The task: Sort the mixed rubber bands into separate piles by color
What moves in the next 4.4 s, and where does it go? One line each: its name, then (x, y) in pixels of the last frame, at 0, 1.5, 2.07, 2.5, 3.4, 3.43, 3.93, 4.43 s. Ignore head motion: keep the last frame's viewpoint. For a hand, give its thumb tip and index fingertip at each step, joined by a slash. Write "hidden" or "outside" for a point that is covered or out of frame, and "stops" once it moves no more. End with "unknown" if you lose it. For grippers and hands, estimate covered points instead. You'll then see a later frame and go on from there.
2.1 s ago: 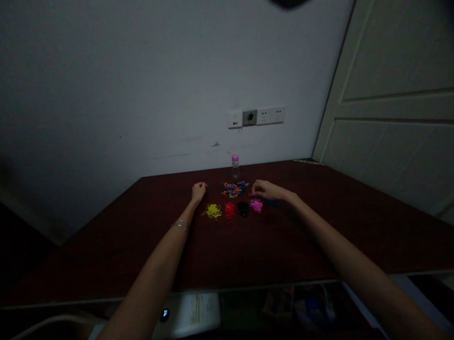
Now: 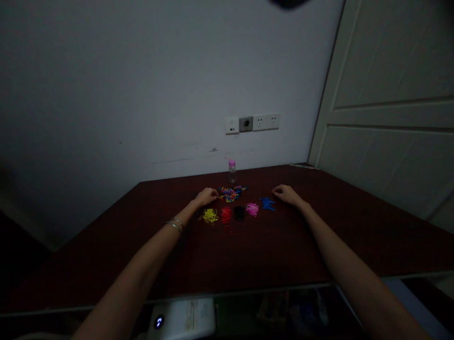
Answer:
yellow rubber band: (219, 196) (220, 186) (205, 210) hidden hidden hidden hidden hidden
left hand: (216, 198)/(219, 197) (216, 186)/(217, 189) (203, 209)/(205, 210) (205, 206)/(202, 206) (210, 189)/(207, 194) stops
right hand: (274, 193)/(272, 193) (275, 193)/(271, 193) (275, 193)/(271, 193) (275, 194)/(271, 193) (274, 194)/(271, 192) (274, 194)/(271, 192) (251, 196)/(247, 196) unknown

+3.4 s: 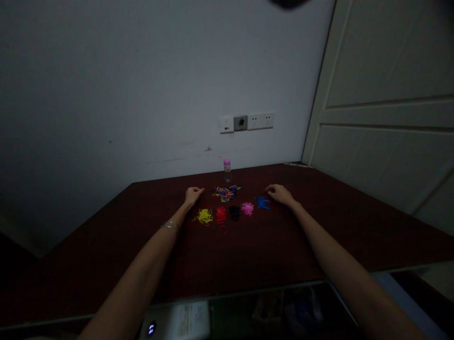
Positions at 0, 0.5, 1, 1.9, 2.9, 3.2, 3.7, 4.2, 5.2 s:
blue rubber band: hidden hidden hidden hidden (234, 193) (234, 194) (234, 190) (239, 186) (259, 194)
right hand: (269, 192)/(266, 191) (246, 196)/(242, 195) unknown

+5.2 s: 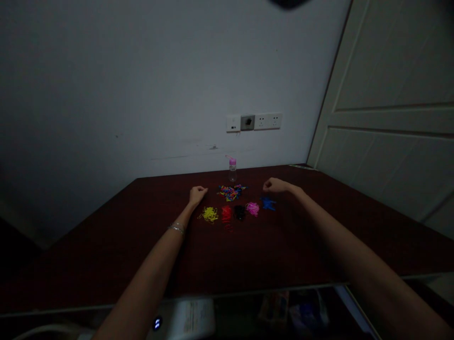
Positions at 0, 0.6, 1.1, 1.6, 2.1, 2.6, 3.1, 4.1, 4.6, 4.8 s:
yellow rubber band: hidden hidden hidden hidden (219, 194) (219, 194) (215, 189) (207, 202) hidden hidden
left hand: (207, 189)/(207, 192) (215, 195)/(214, 193) (218, 193)/(218, 193) (214, 191)/(214, 192) (218, 196)/(218, 196) (217, 195)/(217, 196) (213, 189)/(213, 190) (202, 200)/(206, 201) (204, 194)/(206, 194) (204, 193)/(206, 193)
right hand: (266, 193)/(266, 195) (279, 191)/(278, 193) stops

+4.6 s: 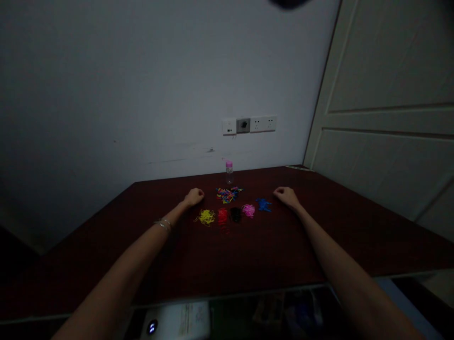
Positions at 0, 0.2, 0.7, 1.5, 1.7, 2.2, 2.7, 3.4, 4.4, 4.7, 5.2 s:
blue rubber band: hidden hidden hidden (234, 198) (234, 198) (259, 193) (266, 199) hidden hidden hidden hidden
left hand: (201, 197)/(204, 197) (202, 196)/(203, 196) (200, 196)/(202, 196) (201, 196)/(202, 196) (201, 196)/(202, 196) (201, 197)/(203, 196) (201, 197)/(203, 197) (201, 197)/(203, 197) (216, 199)/(217, 199) (216, 198)/(217, 199) (213, 193)/(215, 194)
right hand: (275, 193)/(274, 195) (275, 193)/(273, 195) (258, 193)/(258, 194) (235, 200)/(236, 199) (237, 199)/(237, 199) (262, 191)/(260, 193) (270, 196)/(269, 198) (269, 194)/(272, 197) (281, 192)/(283, 199) stops

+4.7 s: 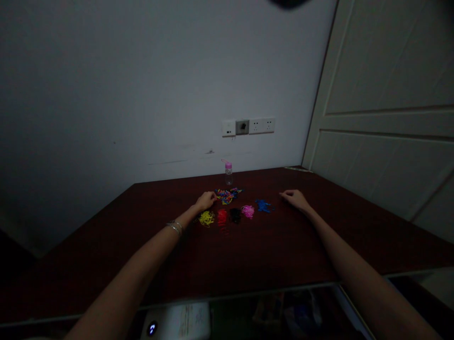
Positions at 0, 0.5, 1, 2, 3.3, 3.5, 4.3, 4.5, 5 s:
red rubber band: (218, 197) (215, 195) (219, 209) hidden hidden hidden hidden hidden hidden
black rubber band: hidden hidden hidden hidden (238, 195) (238, 195) (241, 183) (241, 179) (238, 203)
left hand: (215, 199)/(216, 200) (213, 194)/(215, 195) (217, 206)/(218, 208) (199, 197)/(201, 196) (194, 197)/(196, 195) stops
right hand: (280, 193)/(282, 200) (280, 194)/(282, 200) (280, 194)/(282, 200) (281, 194)/(282, 200) (241, 198)/(239, 197) (241, 198)/(240, 198) (242, 182)/(241, 183) (242, 179)/(241, 180) (242, 200)/(240, 202)

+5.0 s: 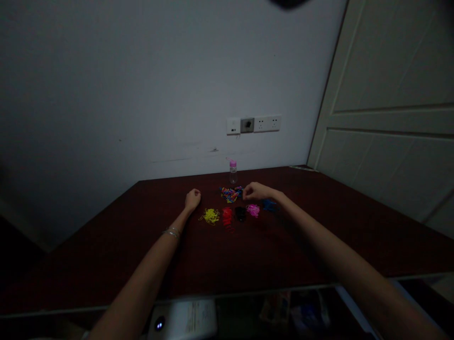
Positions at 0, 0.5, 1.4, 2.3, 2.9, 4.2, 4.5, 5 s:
red rubber band: hidden hidden hidden (222, 193) (212, 186) hidden hidden hidden
left hand: (199, 194)/(200, 194) (198, 194)/(200, 194) (211, 195)/(209, 196) (221, 193)/(221, 194) (210, 185)/(211, 186) (205, 191)/(205, 198) stops
right hand: (247, 199)/(245, 201) (248, 202)/(247, 203) (275, 188)/(276, 190) (275, 189)/(275, 191) (275, 190)/(275, 192) (274, 190)/(274, 193) (265, 192)/(264, 193) (234, 201)/(233, 200)

